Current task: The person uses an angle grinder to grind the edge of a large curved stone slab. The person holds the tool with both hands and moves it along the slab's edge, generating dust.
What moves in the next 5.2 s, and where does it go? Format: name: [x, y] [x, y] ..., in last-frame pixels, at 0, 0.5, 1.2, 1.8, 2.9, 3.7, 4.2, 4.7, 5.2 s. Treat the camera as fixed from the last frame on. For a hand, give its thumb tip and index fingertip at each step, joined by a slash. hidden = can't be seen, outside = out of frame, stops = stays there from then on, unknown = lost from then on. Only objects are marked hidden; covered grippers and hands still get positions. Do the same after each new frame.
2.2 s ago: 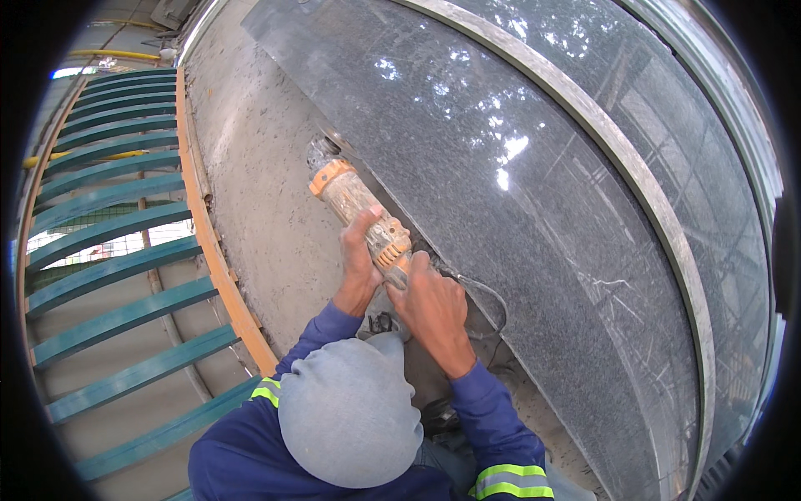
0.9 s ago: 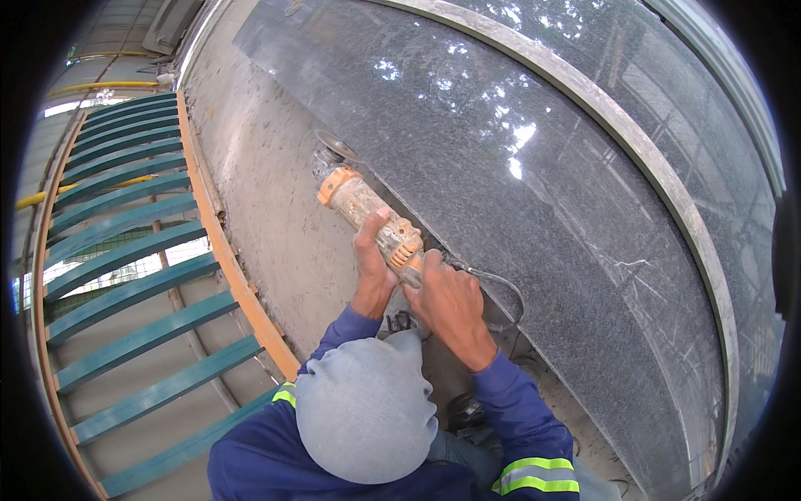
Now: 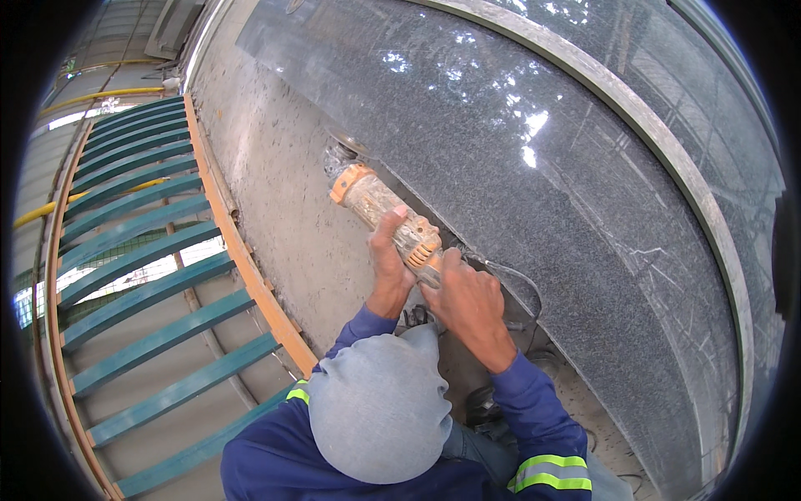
orange angle grinder: [389, 214] [390, 214] [374, 216] [355, 210] [224, 288] [323, 219] [389, 266] [467, 267] [497, 275]
left hand: [396, 211]/[404, 209] [396, 210]/[405, 208] [378, 211]/[390, 207] [356, 205]/[372, 200] [206, 286]/[220, 256] [289, 231]/[316, 196] [382, 257]/[395, 239] [471, 261]/[471, 244] [506, 280]/[497, 254]
right hand: [426, 287]/[452, 271] [427, 286]/[452, 271] [408, 285]/[435, 267] [585, 293]/[621, 273] [409, 290]/[430, 280] [448, 278]/[463, 257] [505, 320]/[512, 308] [527, 350]/[583, 313] [523, 376]/[558, 319]

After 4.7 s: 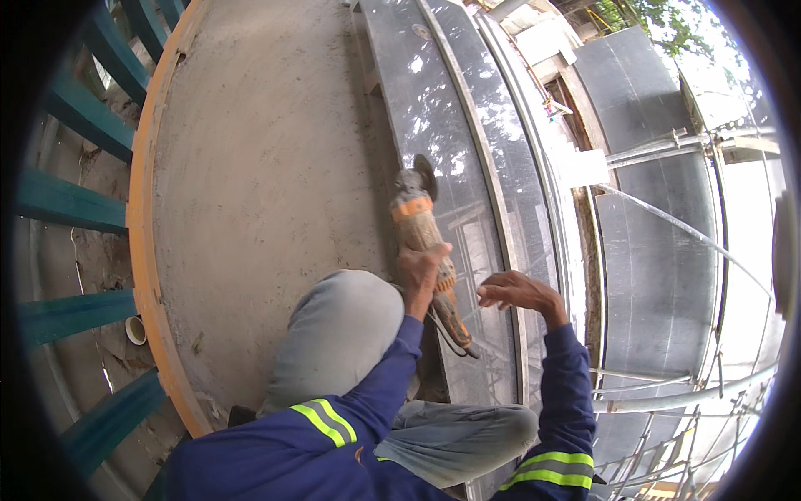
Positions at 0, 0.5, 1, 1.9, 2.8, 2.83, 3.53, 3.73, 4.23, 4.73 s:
orange angle grinder: [428, 250] [443, 263] [372, 213] [383, 196] [380, 195] [380, 196] [382, 199] [383, 200] [382, 208] [384, 208]
left hand: [446, 245]/[434, 240] [461, 263]/[447, 253] [390, 210]/[381, 210] [397, 183]/[381, 185] [393, 182]/[379, 186] [392, 182]/[379, 186] [396, 185]/[382, 188] [396, 188]/[381, 190] [396, 196]/[383, 197] [398, 195]/[384, 198]
right hand: [480, 294]/[484, 297] [441, 330]/[455, 307] [375, 277]/[392, 267] [376, 253]/[389, 247] [372, 250]/[386, 245] [371, 250]/[386, 245] [368, 252]/[387, 249] [371, 256]/[387, 251] [373, 265]/[392, 259] [375, 265]/[392, 260]

